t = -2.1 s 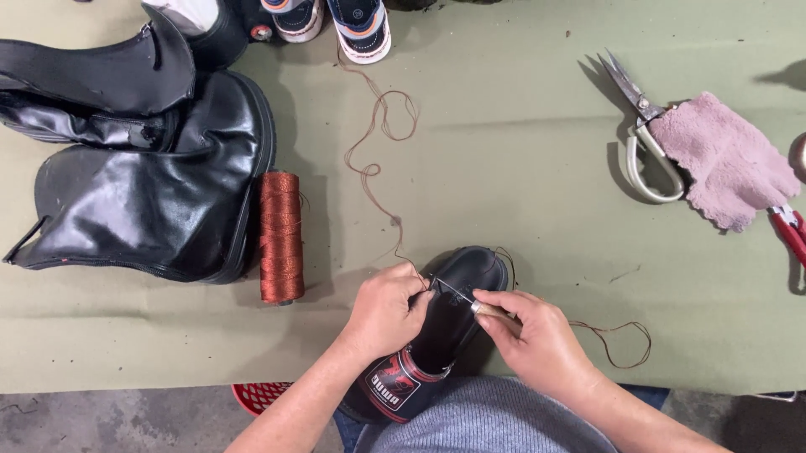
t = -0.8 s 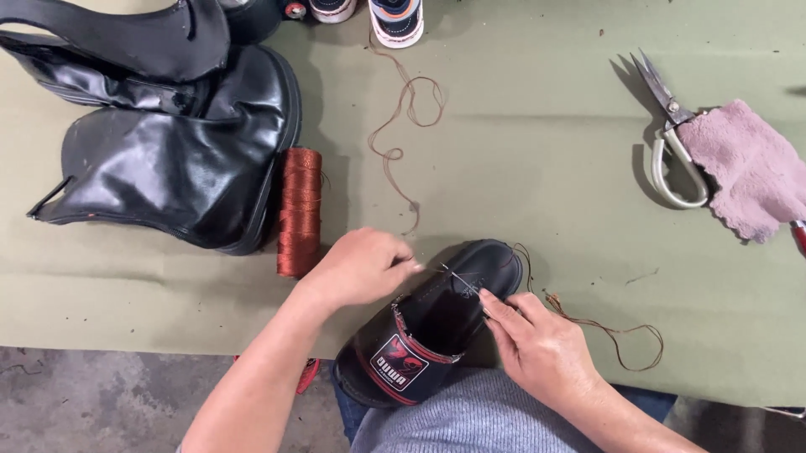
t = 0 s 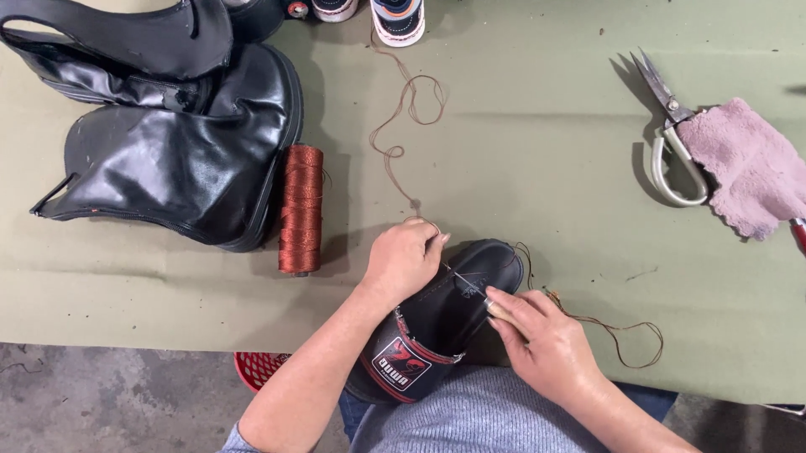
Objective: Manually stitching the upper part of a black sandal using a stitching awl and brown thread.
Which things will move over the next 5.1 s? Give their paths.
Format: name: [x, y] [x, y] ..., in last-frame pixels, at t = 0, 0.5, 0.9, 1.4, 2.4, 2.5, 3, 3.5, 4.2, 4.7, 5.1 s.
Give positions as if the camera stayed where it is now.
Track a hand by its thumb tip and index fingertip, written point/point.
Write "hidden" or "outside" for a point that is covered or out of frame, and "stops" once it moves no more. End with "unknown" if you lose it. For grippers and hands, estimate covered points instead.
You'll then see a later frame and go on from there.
left hand: [442, 236]/[430, 254] [438, 237]/[427, 255] [435, 242]/[426, 257] [409, 253]/[388, 246] [454, 280]/[437, 288] [454, 282]/[448, 275] [434, 269]/[422, 289] [438, 273]/[430, 288] [428, 268]/[423, 285] [461, 288]/[457, 259] [457, 282]/[456, 273]
right hand: [496, 318]/[490, 292] [504, 318]/[491, 295] [496, 330]/[496, 296] [499, 331]/[500, 296] [504, 324]/[492, 297] [506, 323]/[491, 298] [511, 319]/[488, 297] [503, 333]/[491, 300] [505, 336]/[507, 291] [502, 338]/[495, 309] [506, 329]/[492, 303]

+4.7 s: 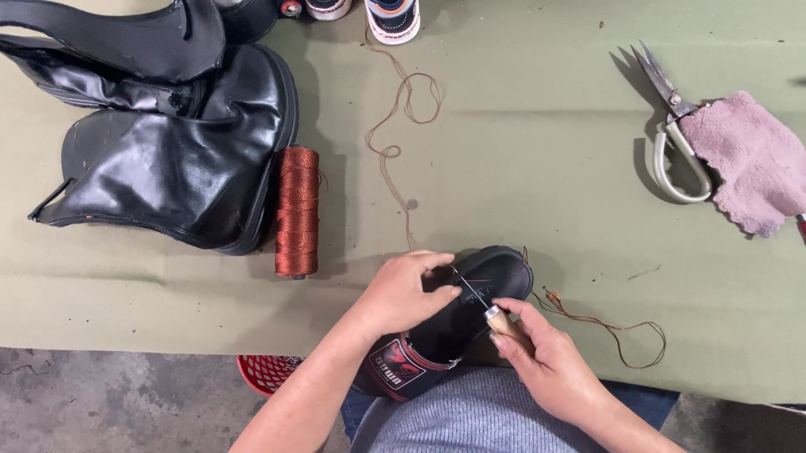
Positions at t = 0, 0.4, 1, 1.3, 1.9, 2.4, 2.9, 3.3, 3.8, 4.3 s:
black slide sandal: [441, 325] [445, 325] [448, 328] [447, 326] [450, 326] [452, 326] [454, 327] [458, 327] [455, 331] [444, 327]
wooden-handled stitching awl: [496, 317] [496, 311] [499, 326] [504, 328] [503, 333] [507, 334] [508, 341] [544, 354] [526, 356] [527, 360]
left hand: [457, 290]/[454, 259] [453, 283]/[453, 273] [454, 286]/[453, 277] [454, 286]/[450, 275] [454, 286]/[446, 272] [457, 288]/[448, 276] [458, 287]/[446, 278] [456, 289]/[457, 270] [461, 286]/[463, 282] [445, 280]/[448, 271]
right hand: [499, 339]/[492, 309] [503, 330]/[489, 304] [512, 338]/[493, 317] [509, 352]/[500, 315] [521, 342]/[499, 324] [518, 351]/[502, 323] [514, 365]/[502, 315] [538, 367]/[519, 321] [518, 365]/[505, 317] [507, 357]/[494, 309]

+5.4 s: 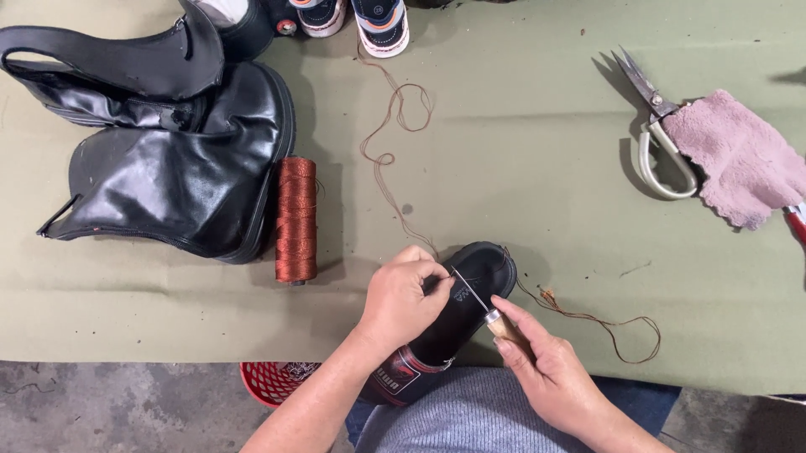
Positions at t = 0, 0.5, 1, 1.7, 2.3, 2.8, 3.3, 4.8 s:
wooden-handled stitching awl: [496, 321] [509, 299] [604, 314] [562, 260] stops
brown thread: [388, 195] [399, 195] [416, 202] [421, 206] [419, 209] [418, 214] [428, 209] [434, 219]
left hand: [448, 280]/[448, 287] [449, 291]/[450, 295] [451, 298]/[445, 306] [461, 287]/[476, 261] [444, 270]/[445, 273] [406, 254]/[421, 266] [458, 262]/[453, 272] [449, 234]/[451, 246]
right hand: [502, 343]/[493, 299] [516, 321]/[512, 280] [601, 327]/[582, 288] [510, 259]/[518, 266] [502, 273]/[508, 277] [582, 321]/[575, 322] [627, 282]/[622, 262] [480, 302]/[479, 306]

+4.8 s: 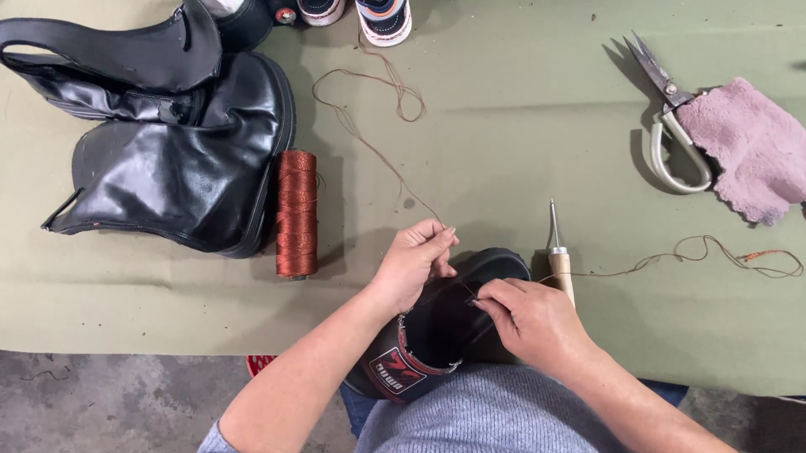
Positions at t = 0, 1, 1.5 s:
wooden-handled stitching awl: [559, 259] [559, 259] [572, 279]
brown thread: [435, 216] [411, 220] [399, 211]
left hand: [451, 231]/[453, 243] [426, 242]/[424, 254] [419, 266]/[415, 254]
right hand: [481, 300]/[480, 305] [684, 327]/[679, 327] [556, 281]/[572, 260]

